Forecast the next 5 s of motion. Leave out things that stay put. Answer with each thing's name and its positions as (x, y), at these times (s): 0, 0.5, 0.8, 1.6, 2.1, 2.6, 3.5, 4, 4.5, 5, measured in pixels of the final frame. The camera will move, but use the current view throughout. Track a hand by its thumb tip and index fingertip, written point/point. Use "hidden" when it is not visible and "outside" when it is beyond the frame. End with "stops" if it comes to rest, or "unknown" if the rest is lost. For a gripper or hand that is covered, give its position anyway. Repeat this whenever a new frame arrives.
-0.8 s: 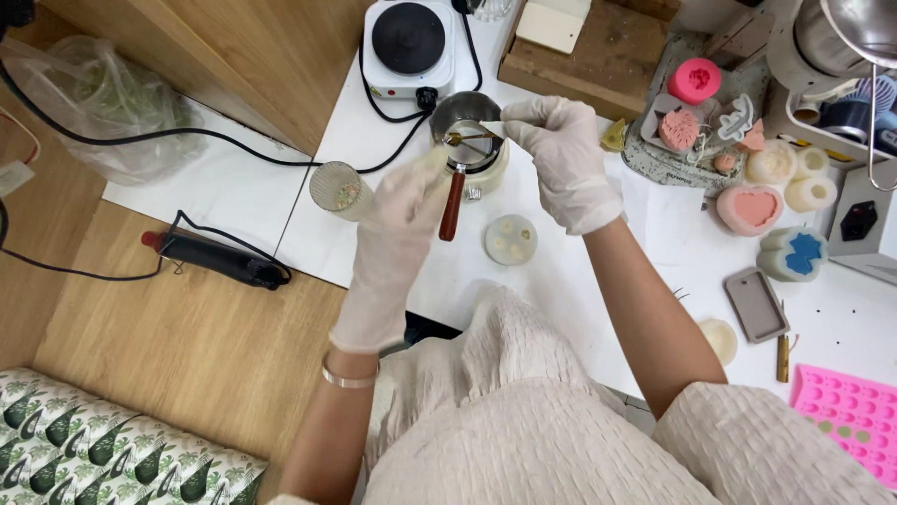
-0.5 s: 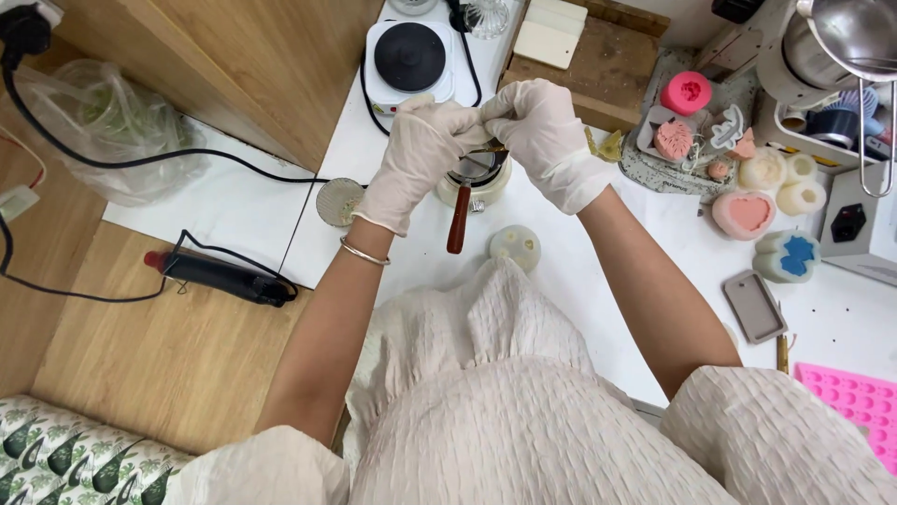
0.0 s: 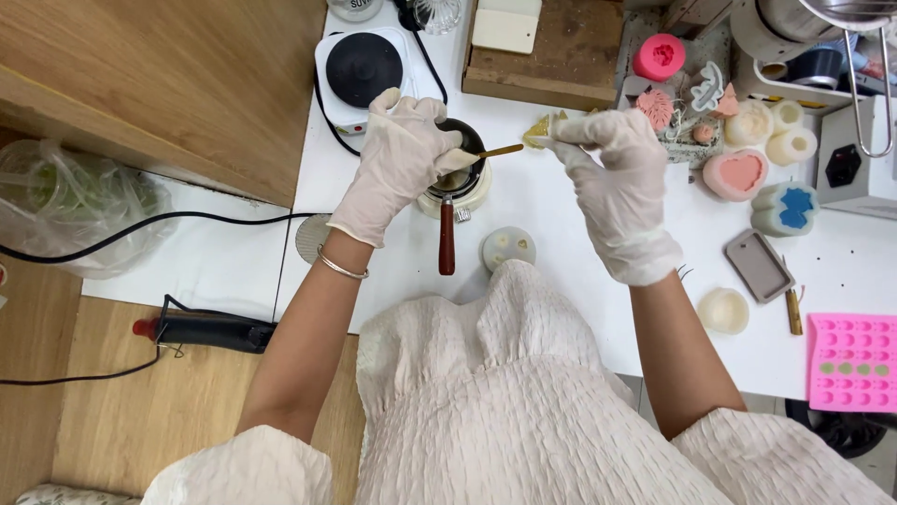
round translucent silicone mold: (509, 250) (509, 250) (509, 250) (514, 247) (502, 185) (483, 91) (501, 140) (527, 165) (531, 172) (543, 180)
small thin translucent scrap: (538, 140) (617, 295) (569, 301) hidden hidden hidden (596, 272) stops
left hand: (467, 162)/(457, 147) (465, 147)/(465, 133) (476, 199)/(428, 111) (468, 350)/(448, 315) (466, 62)/outside (491, 135)/(484, 38) (486, 121)/(498, 108) (538, 152)/(502, 128) (538, 155)/(515, 134) (529, 157)/(516, 135)
right hand: (551, 152)/(558, 143) (629, 303)/(634, 292) (586, 300)/(582, 292) (493, 270)/(526, 201) (551, 26)/(518, 27) (545, 34)/(488, 61) (551, 125)/(528, 121) (572, 148)/(565, 141) (566, 158)/(563, 150) (566, 179)/(559, 153)

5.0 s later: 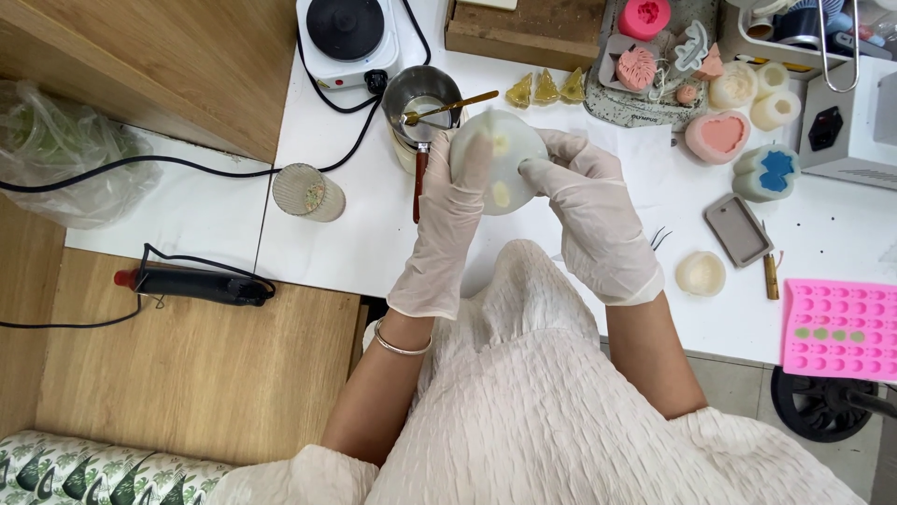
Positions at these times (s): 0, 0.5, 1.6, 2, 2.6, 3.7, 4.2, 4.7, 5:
round translucent silicone mold: (498, 163) (507, 179) (526, 192) (532, 196) (532, 184) (547, 212) (549, 213) (549, 216) (547, 206)
left hand: (491, 144)/(482, 125) (472, 164)/(464, 119) (530, 162)/(520, 161) (543, 172)/(525, 158) (534, 175)/(518, 160) (557, 171)/(558, 171) (553, 166)/(559, 175) (549, 163)/(558, 179) (562, 165)/(561, 166)
right hand: (530, 166)/(524, 141) (534, 179)/(528, 148) (556, 197)/(558, 171) (561, 197)/(560, 170) (583, 188)/(569, 170) (582, 204)/(579, 184) (586, 203)/(582, 187) (585, 207)/(577, 189) (587, 204)/(582, 172)

